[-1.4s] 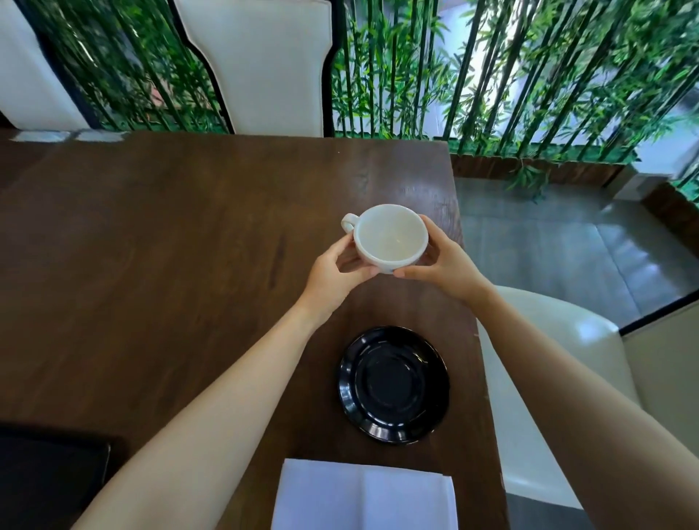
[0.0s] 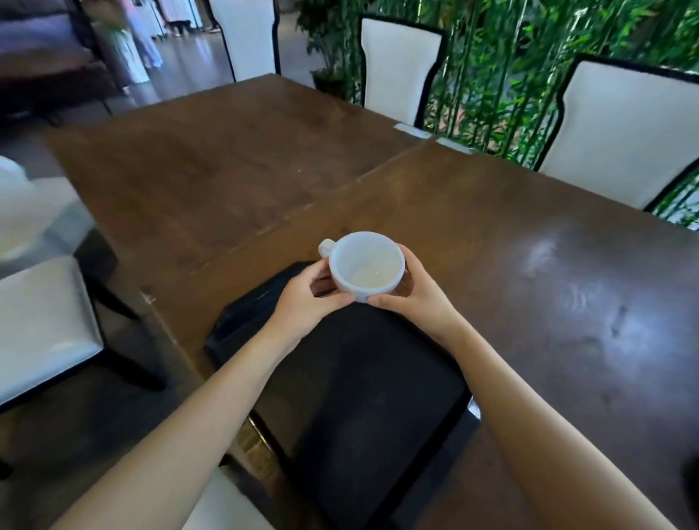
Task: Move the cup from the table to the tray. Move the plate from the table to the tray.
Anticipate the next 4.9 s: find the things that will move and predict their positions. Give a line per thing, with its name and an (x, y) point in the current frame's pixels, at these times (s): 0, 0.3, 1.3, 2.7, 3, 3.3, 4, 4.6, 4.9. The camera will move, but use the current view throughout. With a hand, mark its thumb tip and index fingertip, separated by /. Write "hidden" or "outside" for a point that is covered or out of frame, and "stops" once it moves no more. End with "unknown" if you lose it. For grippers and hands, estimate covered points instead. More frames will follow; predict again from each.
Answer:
white cup: (366, 266) (343, 300) stops
black plate: outside outside outside outside outside outside outside outside (649, 420)
left hand: (358, 292)/(344, 255) (342, 326)/(326, 299) (339, 332)/(318, 309) outside outside outside outside (651, 432)/(668, 402) (592, 400)/(608, 365)
right hand: (366, 300)/(379, 246) (352, 330)/(357, 272) (359, 336)/(359, 294) outside outside outside outside outside outside/(680, 387)

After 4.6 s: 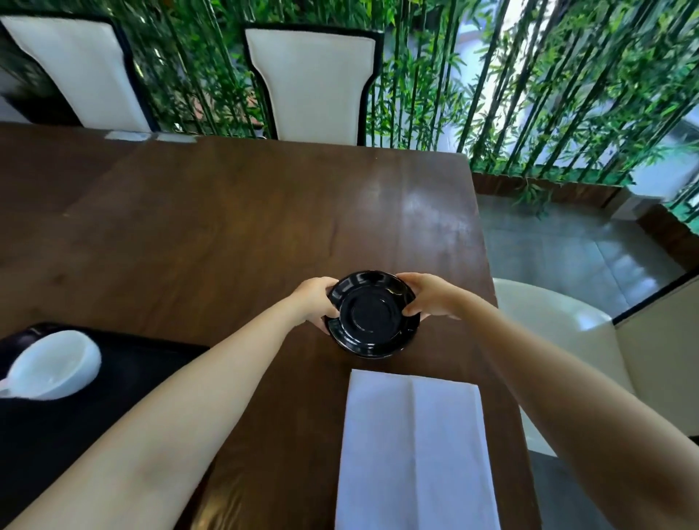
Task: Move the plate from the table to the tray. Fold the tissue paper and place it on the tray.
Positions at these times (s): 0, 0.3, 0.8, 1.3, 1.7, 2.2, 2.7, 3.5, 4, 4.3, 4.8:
black plate: (371, 314) (323, 312) (207, 310) (42, 376) outside (21, 466) (31, 461) (23, 455) stops
left hand: (334, 319)/(346, 289) (280, 322)/(293, 287) (146, 323)/(155, 279) outside outside outside outside outside/(5, 391) (149, 394)/(168, 368) (267, 413)/(278, 385) (387, 437)/(394, 405)
right hand: (411, 313)/(388, 283) (363, 308)/(336, 277) (247, 303)/(219, 267) (69, 365)/(45, 328) (37, 432)/(25, 412) (60, 448)/(35, 449) (55, 446)/(46, 438) (89, 415)/(104, 395) (223, 406)/(233, 386) (346, 425)/(347, 411) (464, 443)/(462, 414)

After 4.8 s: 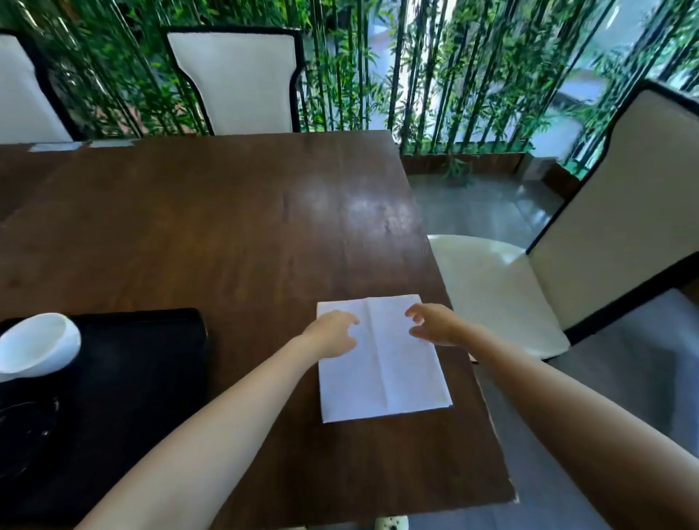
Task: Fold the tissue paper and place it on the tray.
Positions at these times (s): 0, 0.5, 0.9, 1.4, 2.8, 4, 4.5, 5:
white tissue paper: (380, 357) (373, 362) (375, 351) (364, 252) (346, 324) (349, 331) (352, 331) (356, 330)
left hand: (354, 337)/(356, 317) (372, 333)/(375, 317) (382, 296)/(388, 260) (366, 210)/(365, 207) (300, 345)/(298, 344) (322, 315)/(315, 292) (324, 314)/(312, 292) (352, 313)/(335, 290)
right hand: (413, 330)/(410, 315) (414, 325)/(418, 322) (399, 305)/(396, 305) (407, 240)/(424, 246) (400, 328)/(401, 328) (328, 316)/(328, 293) (370, 307)/(371, 285) (373, 307)/(373, 284)

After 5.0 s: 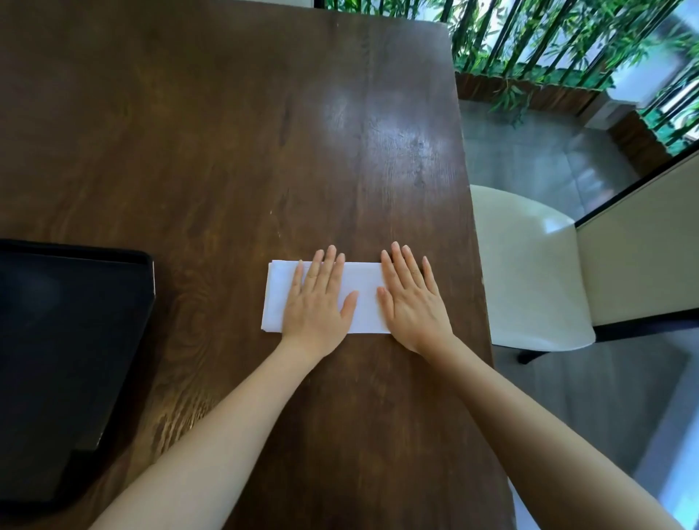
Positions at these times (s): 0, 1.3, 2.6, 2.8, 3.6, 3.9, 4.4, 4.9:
white tissue paper: (355, 297) (327, 307) (317, 287) (316, 283) (310, 286) stops
left hand: (352, 290)/(335, 253) (331, 313)/(340, 275) (295, 277)/(306, 279) (288, 269)/(284, 259) (270, 266)/(278, 258) (265, 260)/(272, 263) (269, 266)/(271, 272) (301, 268)/(297, 241)
right hand: (381, 285)/(386, 252) (357, 403)/(354, 405) (337, 270)/(335, 284) (337, 256)/(332, 273) (329, 243)/(332, 252) (326, 244)/(335, 258) (322, 250)/(318, 236) (317, 254)/(325, 223)

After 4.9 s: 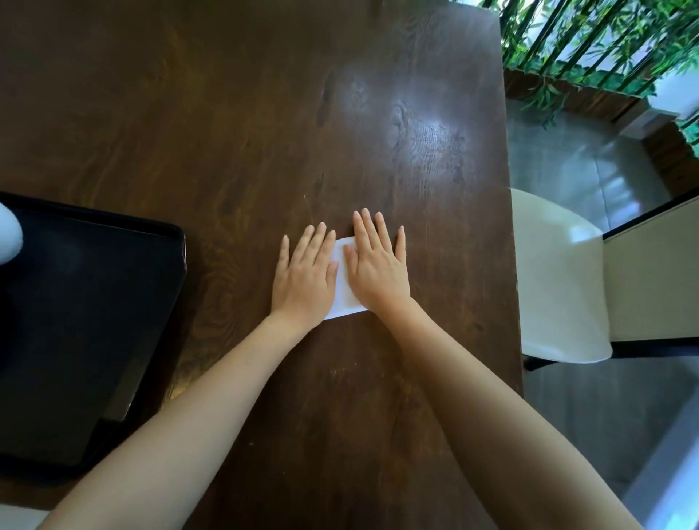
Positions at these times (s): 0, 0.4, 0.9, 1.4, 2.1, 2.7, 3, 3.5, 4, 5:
white tissue paper: (342, 278) (341, 276) (345, 282) (345, 282) (346, 279) (376, 247) (382, 140) hidden outside outside
left hand: (334, 257)/(330, 229) (329, 262)/(319, 229) (332, 270)/(316, 230) (344, 283)/(329, 247) (320, 322)/(334, 300) (341, 178)/(349, 177) outside/(325, 20) (91, 32)/outside outside outside
right hand: (351, 244)/(360, 213) (352, 246)/(357, 213) (384, 224)/(391, 187) (356, 281)/(352, 239) (378, 312)/(361, 287) (407, 174)/(388, 182) (437, 37)/(413, 49) outside outside outside

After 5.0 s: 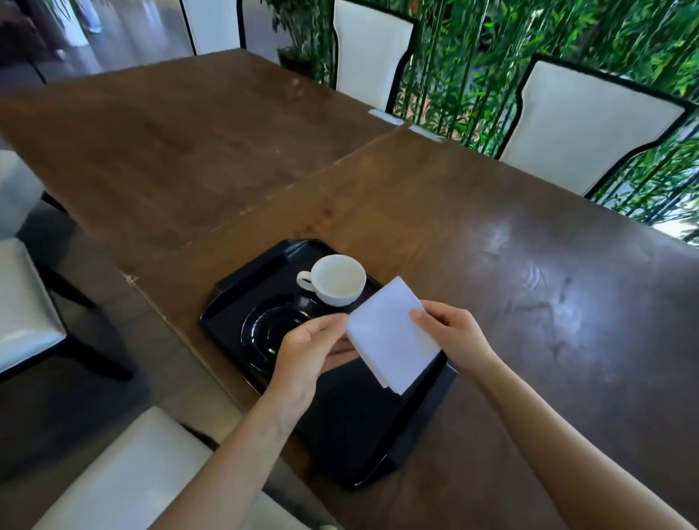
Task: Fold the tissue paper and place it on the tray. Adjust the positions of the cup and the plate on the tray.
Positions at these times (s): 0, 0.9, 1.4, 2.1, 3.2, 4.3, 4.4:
white tissue paper: (393, 333) (370, 365) stops
left hand: (344, 318)/(354, 317) (366, 394)/(337, 369) (358, 380)/(335, 373) (324, 295)/(319, 283) (263, 304)/(264, 291) (236, 317)/(240, 296) (257, 304)/(251, 277)
right hand: (413, 308)/(402, 307) (392, 344)/(388, 345) (392, 343)/(395, 335) (344, 298)/(351, 264) (352, 302)/(356, 296) (314, 328)/(322, 304) (342, 315)/(352, 294)

